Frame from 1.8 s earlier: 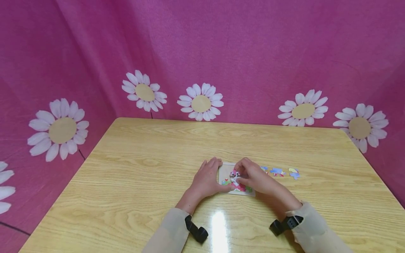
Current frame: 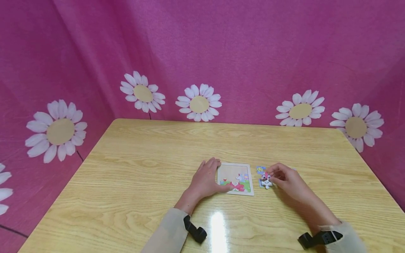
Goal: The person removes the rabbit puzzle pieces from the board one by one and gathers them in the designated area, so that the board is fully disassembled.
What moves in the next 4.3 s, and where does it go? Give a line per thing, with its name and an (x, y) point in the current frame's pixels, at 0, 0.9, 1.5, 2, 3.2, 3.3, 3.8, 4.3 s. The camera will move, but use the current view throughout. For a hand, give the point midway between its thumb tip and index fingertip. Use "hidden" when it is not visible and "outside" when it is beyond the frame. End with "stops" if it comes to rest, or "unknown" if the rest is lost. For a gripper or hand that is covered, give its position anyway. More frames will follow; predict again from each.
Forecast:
rabbit face puzzle piece: (266, 181) (280, 185) (280, 186) hidden hidden hidden hidden hidden
right hand: (268, 173) (281, 177) (280, 177) (262, 174) (243, 173) stops

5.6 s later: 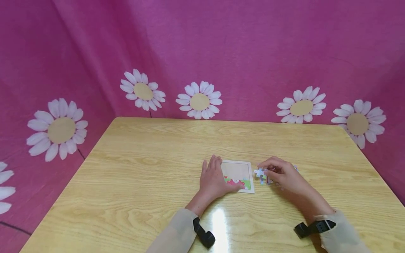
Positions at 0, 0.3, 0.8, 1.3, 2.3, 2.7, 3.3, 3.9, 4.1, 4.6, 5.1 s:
pale blue puzzle piece with green edge: (261, 174) (271, 176) (284, 180) (294, 183) stops
right hand: (261, 167) (270, 169) (284, 172) (293, 176) (295, 176) (294, 176) (286, 175) (261, 174) (248, 175) (229, 177) (229, 178)

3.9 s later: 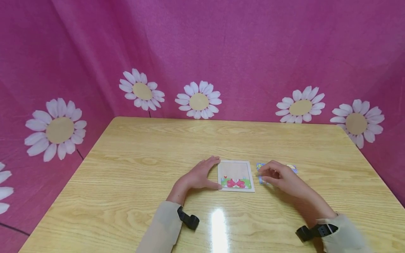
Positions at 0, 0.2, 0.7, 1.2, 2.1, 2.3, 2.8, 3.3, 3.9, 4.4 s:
green corner puzzle piece with red-tipped tab: (225, 182) (225, 182) (225, 181) (225, 181) (225, 181) (229, 182) (241, 183) (254, 188) (266, 192) (269, 194)
right hand: (260, 173) (247, 174) (229, 177) (228, 178) (229, 177) (231, 177) (243, 178) (256, 182) (268, 186) (270, 188)

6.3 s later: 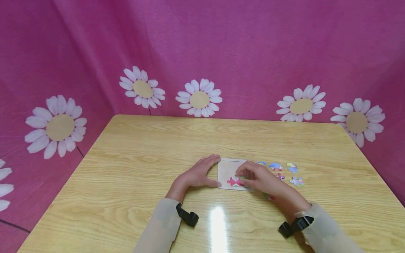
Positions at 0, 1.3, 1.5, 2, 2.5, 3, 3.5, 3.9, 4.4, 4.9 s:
red rabbit body puzzle piece: (235, 182) (235, 181) (235, 182) (235, 181) (247, 183) (263, 187) (275, 190) (283, 192) stops
right hand: (239, 176) (236, 178) (236, 178) (238, 175) (248, 178) (264, 181) (276, 183) (283, 185) stops

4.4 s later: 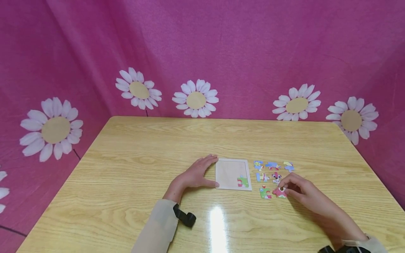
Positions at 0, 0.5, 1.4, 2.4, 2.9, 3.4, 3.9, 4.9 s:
green corner puzzle piece with pink socket: (243, 182) (243, 182) (243, 182) (242, 181) (243, 181) (245, 181) (255, 183) (285, 190)
right hand: (280, 186) (280, 186) (252, 179) (244, 178) (245, 177) (247, 174) (257, 177) (285, 182)

